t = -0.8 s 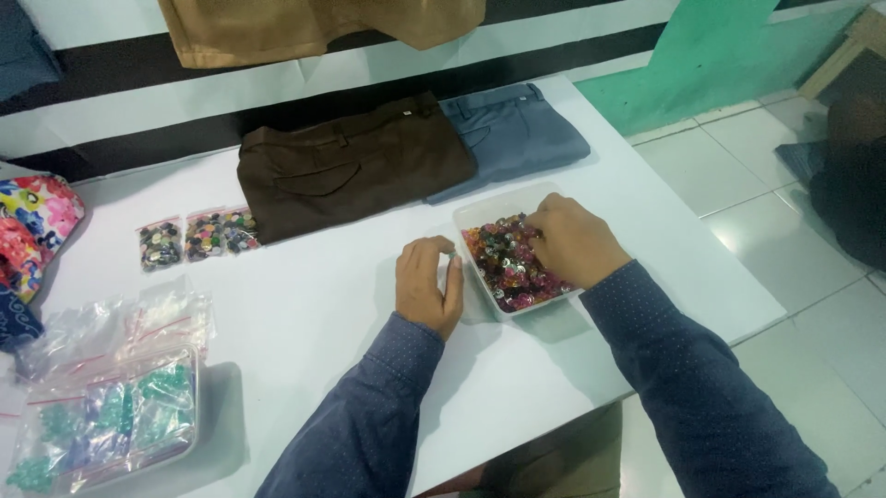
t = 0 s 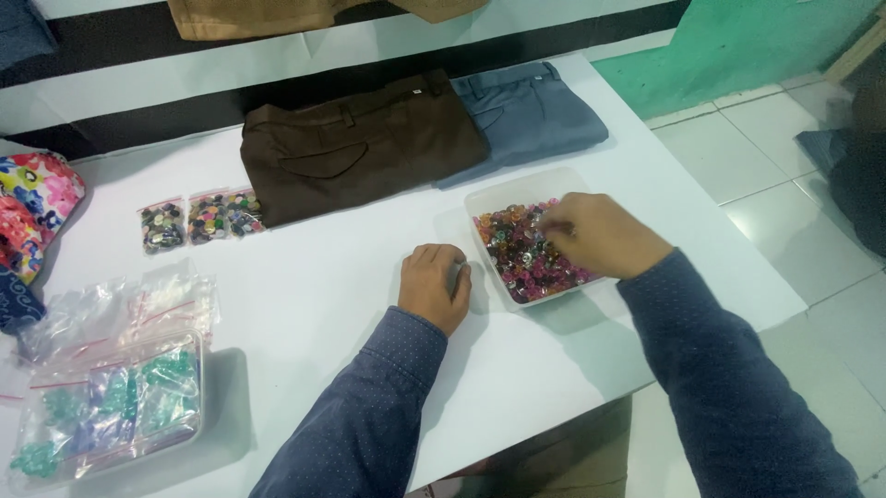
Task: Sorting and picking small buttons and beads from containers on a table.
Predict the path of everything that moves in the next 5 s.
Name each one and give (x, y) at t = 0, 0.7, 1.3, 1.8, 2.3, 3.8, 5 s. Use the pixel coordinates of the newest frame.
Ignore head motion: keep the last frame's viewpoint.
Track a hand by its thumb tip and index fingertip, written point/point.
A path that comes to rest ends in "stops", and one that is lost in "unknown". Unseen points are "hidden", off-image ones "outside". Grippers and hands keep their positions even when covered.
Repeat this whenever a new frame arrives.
small teal button: hidden hidden (486, 230) (363, 246) (344, 247) stops
small teal button: hidden hidden hidden (352, 248) (333, 250) stops
left hand: (464, 269)/(462, 265) (458, 268)/(461, 258) (441, 252)/(444, 242) (353, 258)/(348, 248) (327, 261)/(331, 249) (330, 287)/(326, 269) (509, 259)/(511, 242)
right hand: (551, 234)/(541, 226) (543, 216)/(531, 208) (485, 241)/(476, 225) (364, 255)/(358, 242) (349, 254)/(341, 244) (368, 295)/(365, 270) (607, 219)/(567, 216)

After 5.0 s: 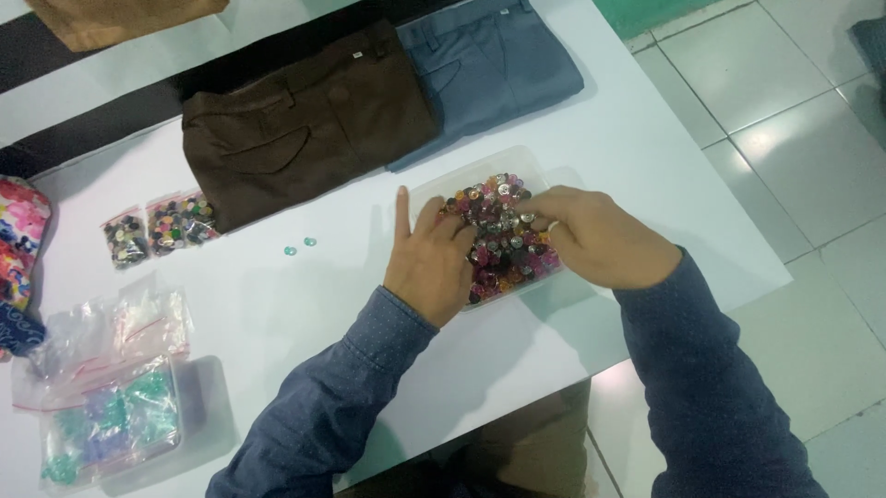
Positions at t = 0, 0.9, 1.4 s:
left hand: (463, 258)/(469, 234) (500, 253)/(507, 253) (481, 251)/(483, 251)
right hand: (561, 220)/(521, 212) (568, 229)/(526, 218) (568, 235)/(535, 224)

